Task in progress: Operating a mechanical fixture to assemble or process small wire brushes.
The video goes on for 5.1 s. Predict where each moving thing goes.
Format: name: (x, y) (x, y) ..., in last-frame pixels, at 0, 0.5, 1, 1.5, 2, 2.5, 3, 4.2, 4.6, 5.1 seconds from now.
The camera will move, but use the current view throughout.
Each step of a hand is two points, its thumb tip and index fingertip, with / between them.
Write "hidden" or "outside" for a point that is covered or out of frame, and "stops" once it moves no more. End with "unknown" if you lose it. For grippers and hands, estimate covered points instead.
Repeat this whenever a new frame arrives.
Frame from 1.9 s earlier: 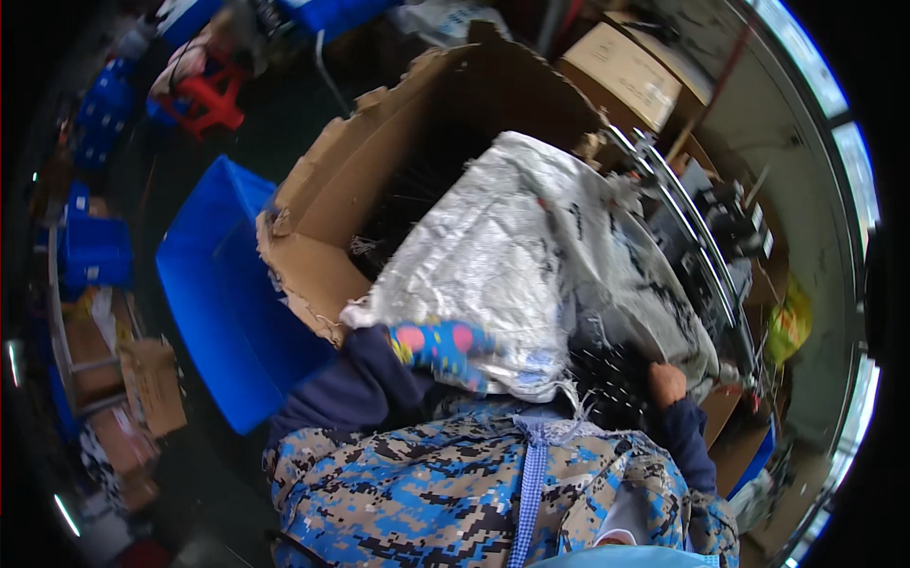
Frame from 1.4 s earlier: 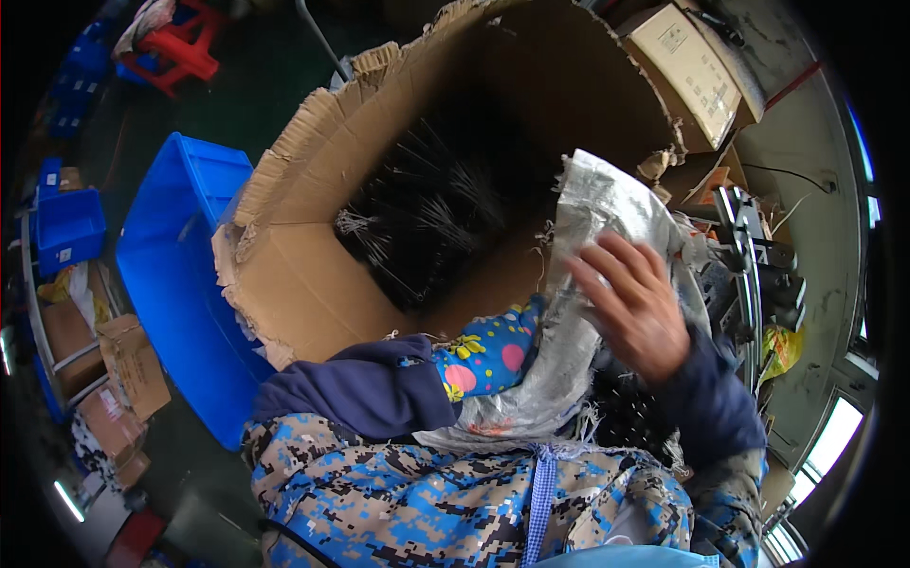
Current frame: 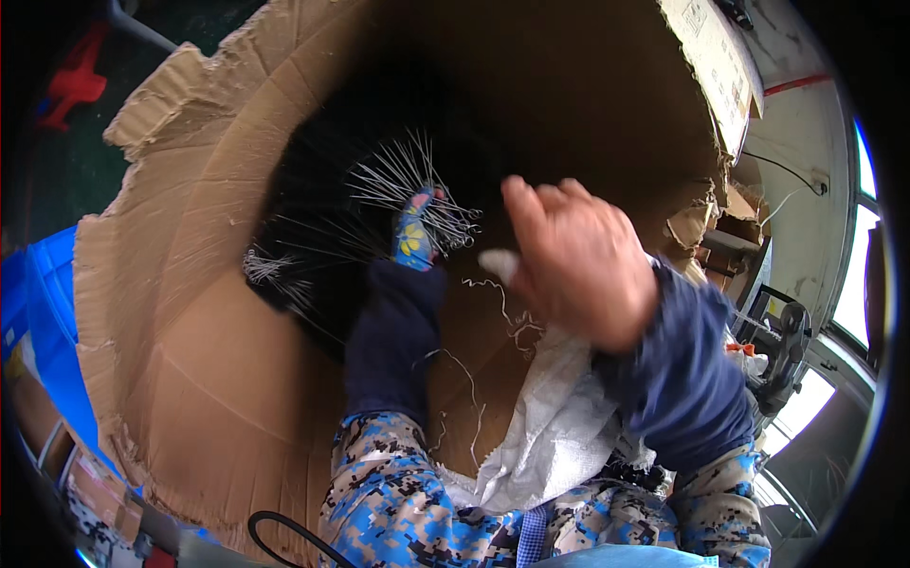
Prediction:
large bundle of black wire brushes: (391, 163) (476, 124) (530, 121) (481, 137) (456, 116) (526, 117) (516, 116) (448, 144) (479, 144) (469, 144)
left hand: (429, 196)/(443, 191) (583, 244)/(542, 191) (428, 147)/(426, 119) (355, 212)/(374, 191) (392, 252)/(386, 256) (406, 240)/(406, 238) (373, 254)/(379, 253) (547, 246)/(532, 229) (565, 301)/(531, 244) (322, 299)/(307, 304)
right hand: (513, 265)/(530, 191) (494, 196)/(522, 162) (519, 175)/(517, 170) (510, 202)/(514, 186) (499, 181)/(502, 171) (535, 155)/(534, 150) (519, 158)/(526, 153) (471, 224)/(486, 198) (507, 205)/(509, 189) (498, 198)/(499, 194)

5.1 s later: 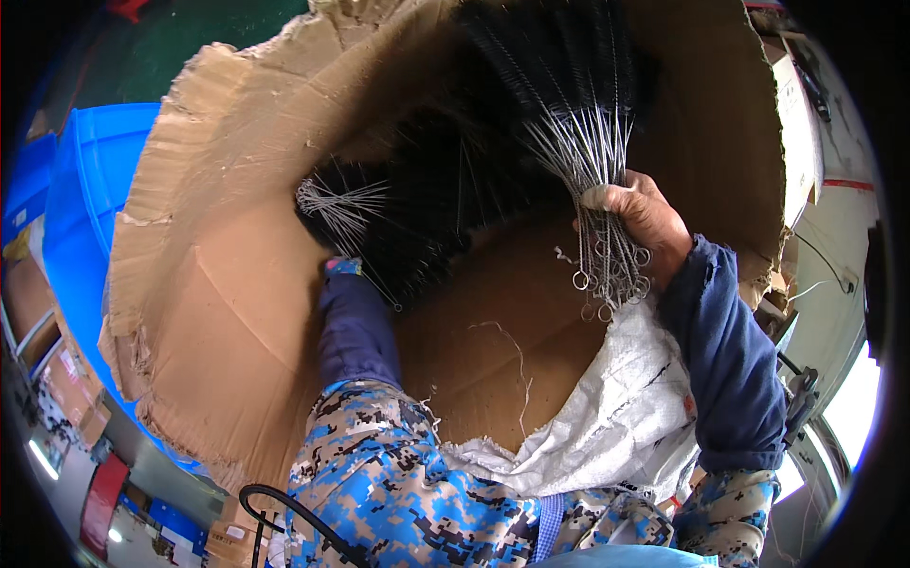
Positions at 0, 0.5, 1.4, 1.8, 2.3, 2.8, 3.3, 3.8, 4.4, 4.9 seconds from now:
large bundle of black wire brushes: (580, 135) (562, 134) (556, 136) (582, 145) (585, 155) (585, 148) (588, 129) (686, 121) (724, 160) (532, 170)
small bunch of black wire brushes: (348, 210) (348, 210) (348, 210) (366, 205) (375, 226) (387, 231) (582, 235) (560, 268) (455, 336) hidden
left hand: (353, 258)/(336, 260) (323, 271)/(322, 277) (356, 223)/(343, 228) (323, 211)/(323, 221) (317, 216)/(326, 221) (326, 213)/(332, 209) (447, 204)/(428, 185) (664, 252)/(692, 222) (691, 359)/(700, 353) (549, 273)/(548, 266)
right hand: (591, 194)/(584, 192) (572, 196)/(571, 188) (584, 191)/(587, 194) (597, 201)/(588, 205) (597, 209)/(588, 213) (594, 204)/(588, 212) (588, 179)/(582, 188) (718, 208)/(678, 198) (728, 371)/(747, 248) (576, 253)/(597, 198)

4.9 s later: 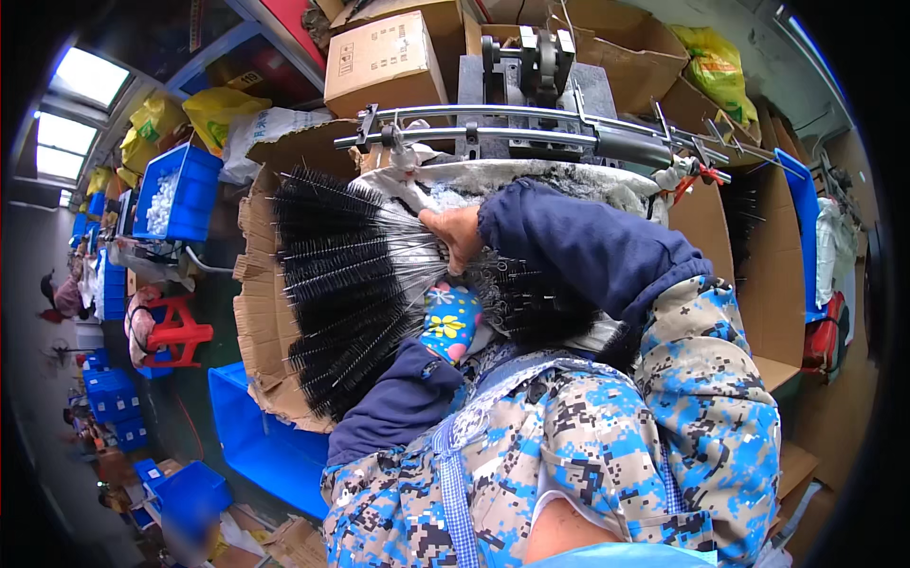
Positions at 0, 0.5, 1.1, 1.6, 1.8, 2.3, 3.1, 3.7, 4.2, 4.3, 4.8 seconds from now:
large bundle of black wire brushes: (377, 270) (387, 254) (391, 270) stops
single black wire brush: hidden hidden hidden hidden hidden hidden (639, 197) (626, 111) (626, 111) (625, 107) (626, 89)
left hand: (473, 299)/(469, 295) (465, 311)/(462, 274) (433, 350)/(464, 303) (430, 322)/(466, 274) (385, 315)/(414, 254) (287, 286)/(305, 244) (440, 277)/(465, 200) (546, 238)/(576, 167) (580, 236)/(599, 159) (582, 239)/(601, 164) (457, 257)/(494, 180)
right hand: (457, 270)/(427, 227) (553, 270)/(514, 181) (647, 289)/(636, 244) (567, 269)/(572, 223) (547, 317)/(541, 288) (557, 298)/(549, 265) (606, 195)/(600, 186) (593, 96)/(589, 91) (593, 96)/(589, 92) (592, 95)/(588, 91) (628, 92)/(628, 76)

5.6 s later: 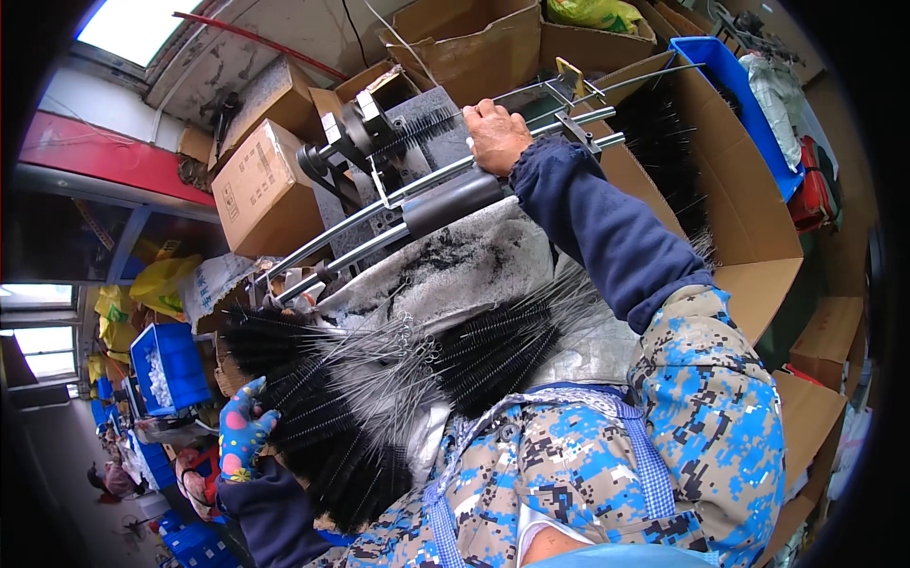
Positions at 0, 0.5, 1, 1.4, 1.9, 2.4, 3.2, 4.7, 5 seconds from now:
sliding fixture carriage with grey handle: (452, 203) (379, 238) (457, 200) (457, 200) (457, 200) (457, 200) (457, 200) (469, 196) (437, 212)
single black wire brush: (448, 118) (399, 141) (487, 103) (534, 262) hidden hidden hidden hidden hidden
single black wire brush: hidden (298, 378) (272, 378) (267, 390) (516, 166) (481, 129) (468, 115) (465, 116) (436, 124)
single black wire brush: hidden hidden hidden hidden hidden hidden (353, 385) (439, 381) (428, 388)
left hand: (279, 416)/(261, 381) (270, 416)/(271, 376) (209, 421)/(202, 407) (186, 445)/(177, 426) (315, 426)/(295, 356) (295, 445)/(296, 395) (267, 415)/(280, 384) (336, 386)/(357, 354) (322, 402)/(344, 369)
right hand: (475, 134)/(471, 115) (407, 166)/(404, 148) (511, 96)/(502, 75) (604, 216)/(592, 211) (446, 181)/(443, 176) (435, 144)/(433, 142) (428, 128)/(426, 129) (489, 141)/(484, 107) (456, 149)/(457, 118)

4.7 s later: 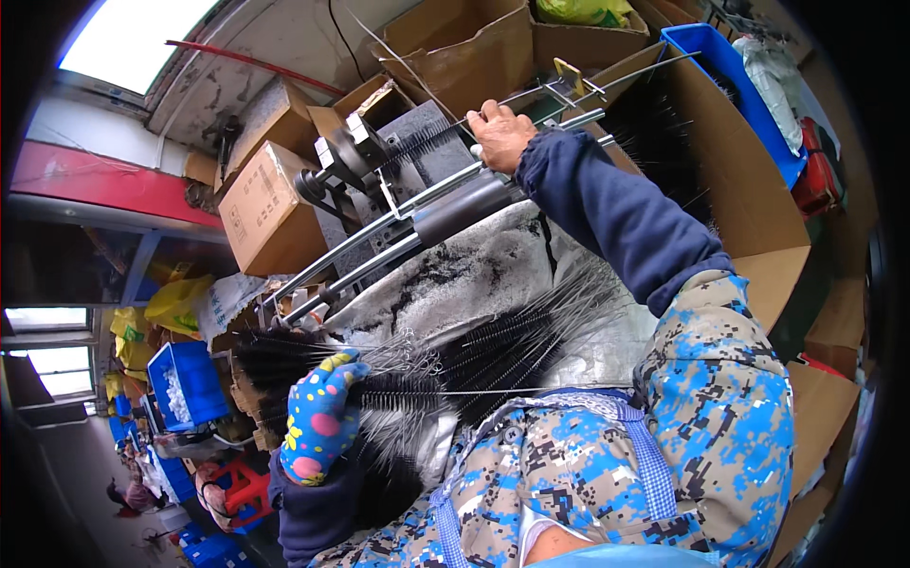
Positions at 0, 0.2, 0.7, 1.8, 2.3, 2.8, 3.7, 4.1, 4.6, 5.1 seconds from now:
sliding fixture carriage with grey handle: (462, 209) (432, 227) (389, 252) (452, 215) (452, 215) (452, 215) (452, 215) (432, 231) (378, 260) (449, 217)
single black wire brush: (455, 126) (426, 137) (389, 164) (532, 149) hidden hidden hidden hidden hidden hidden
single black wire brush: (441, 393) (431, 401) (408, 404) (266, 348) (513, 175) (487, 138) (464, 126) (434, 136) (388, 164) (461, 127)
single black wire brush: hidden hidden hidden hidden hidden hidden (307, 397) (294, 391) (313, 400) (333, 373)
left hand: (343, 401)/(360, 372) (330, 417)/(349, 386) (310, 431)/(323, 398) (234, 434)/(222, 398) (304, 391)/(283, 361) (283, 413)/(278, 392) (240, 442)/(248, 402) (245, 425)/(242, 381) (190, 444)/(173, 396) (202, 415)/(197, 373)
right hand: (481, 150)/(473, 116) (449, 161)/(447, 129) (419, 184)/(413, 164) (627, 154)/(616, 147) (451, 196)/(448, 192) (433, 156)/(429, 155) (480, 130)/(470, 104) (451, 161)/(450, 134) (415, 188)/(410, 171) (522, 113)/(520, 115)

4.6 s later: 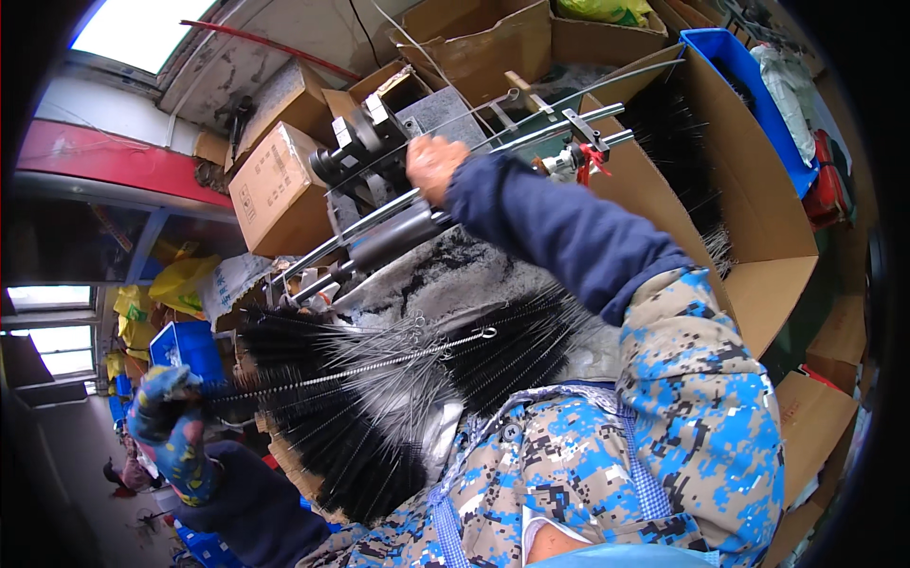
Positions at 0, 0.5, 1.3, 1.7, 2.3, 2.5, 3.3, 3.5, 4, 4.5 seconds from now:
sliding fixture carriage with grey handle: (394, 239) (467, 200) (467, 200) (467, 200) (467, 200) (467, 200) (467, 200) (467, 200) (467, 200) (458, 207)
single black wire brush: (405, 145) (481, 111) hidden hidden hidden hidden hidden hidden hidden hidden
single black wire brush: (320, 381) (341, 353) (497, 111) (500, 119) (499, 118) (496, 118) (498, 119) (498, 118) (471, 114) (459, 120)
single black wire brush: hidden hidden hidden (288, 330) (355, 328) (337, 325) (343, 321) (389, 287) (383, 292) (265, 386)
left hand: (189, 423)/(173, 372) (203, 393)/(199, 349) (260, 345)/(255, 288) (239, 317)/(248, 298) (329, 305)/(334, 300) (288, 312)/(302, 299) (348, 320)/(299, 262) (408, 297)/(385, 224) (384, 269)/(384, 224) (153, 470)/(94, 416)
right hand: (432, 170)/(427, 153) (543, 101)/(541, 103) (447, 135)/(446, 135) (446, 137)/(444, 134) (442, 137)/(440, 134) (443, 138)/(441, 135) (445, 137)/(440, 135) (446, 136)/(443, 135) (470, 118)/(464, 111) (476, 140)/(476, 110)

